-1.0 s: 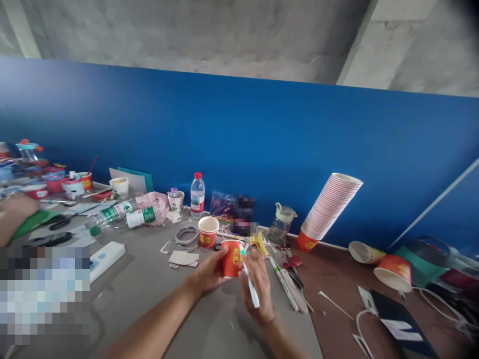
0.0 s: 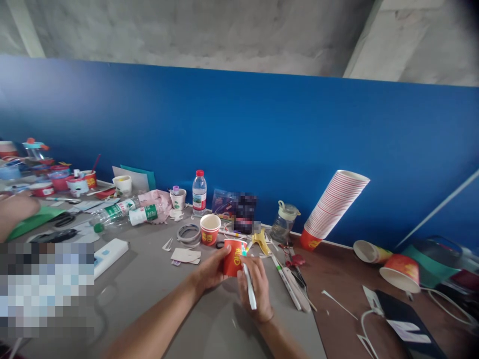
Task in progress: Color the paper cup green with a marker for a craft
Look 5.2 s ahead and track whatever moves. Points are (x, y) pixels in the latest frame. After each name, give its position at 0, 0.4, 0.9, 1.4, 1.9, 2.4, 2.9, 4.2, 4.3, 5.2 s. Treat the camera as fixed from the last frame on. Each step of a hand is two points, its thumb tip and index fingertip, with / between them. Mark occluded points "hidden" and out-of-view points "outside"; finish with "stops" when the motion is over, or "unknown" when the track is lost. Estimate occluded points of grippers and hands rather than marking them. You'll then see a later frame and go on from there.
white marker with green tip: (249, 282) (250, 283) (250, 282) (251, 283) (252, 281) (254, 280) (259, 280) (263, 278) stops

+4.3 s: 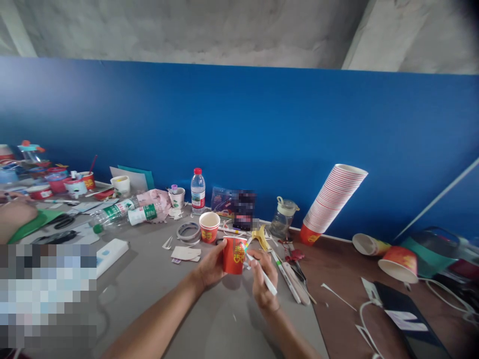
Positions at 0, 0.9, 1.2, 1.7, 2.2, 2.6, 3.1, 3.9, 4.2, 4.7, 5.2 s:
white marker with green tip: (261, 273) (263, 272) (266, 270) (265, 271) (264, 271) (266, 269) (265, 269) (266, 266) (269, 267) stops
right hand: (255, 259)/(246, 257) (258, 259)/(248, 254) (260, 257)/(250, 256) (257, 256)/(249, 257) (257, 256)/(250, 255) (258, 254)/(251, 255) (256, 255)/(250, 255) (260, 253)/(251, 253) (263, 252)/(252, 257) (261, 253)/(252, 254) (263, 254)/(252, 266)

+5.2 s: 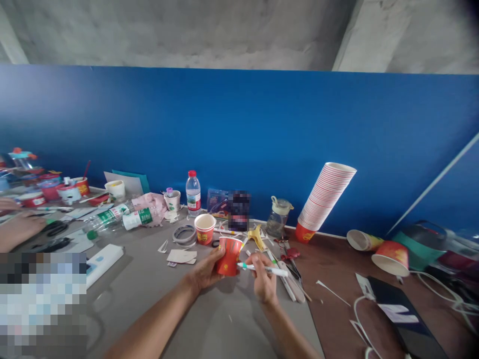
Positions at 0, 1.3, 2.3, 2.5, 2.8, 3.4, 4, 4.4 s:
right hand: (256, 254)/(247, 267) (256, 251)/(249, 253) (254, 253)/(248, 265) (253, 253)/(248, 258) (255, 251)/(249, 255) (252, 253)/(245, 265) stops

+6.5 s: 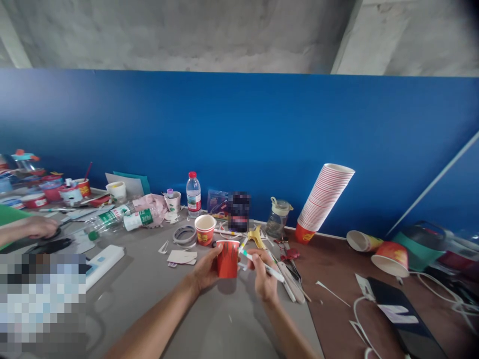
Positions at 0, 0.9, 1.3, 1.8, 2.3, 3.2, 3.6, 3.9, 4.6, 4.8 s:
red paper cup: (228, 259) (226, 256) (226, 255) (224, 253) (224, 254) (223, 251) stops
white marker with green tip: (262, 265) (260, 266) (259, 266) (258, 267) (258, 267) (257, 267) (257, 266) (255, 269) (254, 272) (255, 266)
left hand: (222, 245)/(234, 248) (219, 241)/(231, 245) stops
right hand: (255, 253)/(247, 258) (250, 255)/(243, 259) (249, 255)/(244, 259) (247, 257)/(244, 269) (247, 256)/(244, 269) (245, 256)/(240, 263) (245, 256)/(240, 261) (243, 258)/(238, 266) (240, 260)/(237, 271) (244, 256)/(239, 258)

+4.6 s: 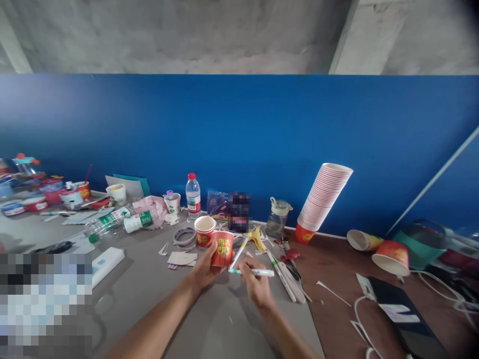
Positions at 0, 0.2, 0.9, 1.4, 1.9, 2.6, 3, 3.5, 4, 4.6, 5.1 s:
right hand: (240, 261)/(236, 272) (244, 257)/(238, 259) (242, 258)/(236, 258) (239, 260)/(235, 270) (244, 257)/(237, 255) (246, 257)/(240, 256) (244, 258)/(238, 255) (244, 260)/(238, 254) (245, 259)/(240, 255) (244, 258)/(237, 262) (242, 258)/(238, 270)

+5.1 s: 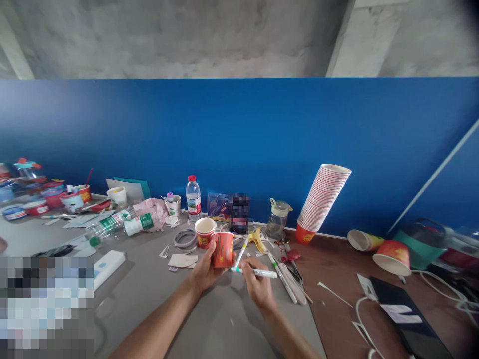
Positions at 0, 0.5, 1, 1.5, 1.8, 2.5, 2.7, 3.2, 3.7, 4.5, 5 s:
right hand: (243, 259)/(239, 271) (245, 259)/(238, 264) (241, 261)/(236, 268) (242, 260)/(237, 252) (247, 260)/(239, 263) (247, 260)/(239, 266) (242, 262)/(236, 273) (248, 258)/(241, 260) (240, 265)/(235, 273) (243, 263)/(238, 271) (243, 260)/(237, 262)

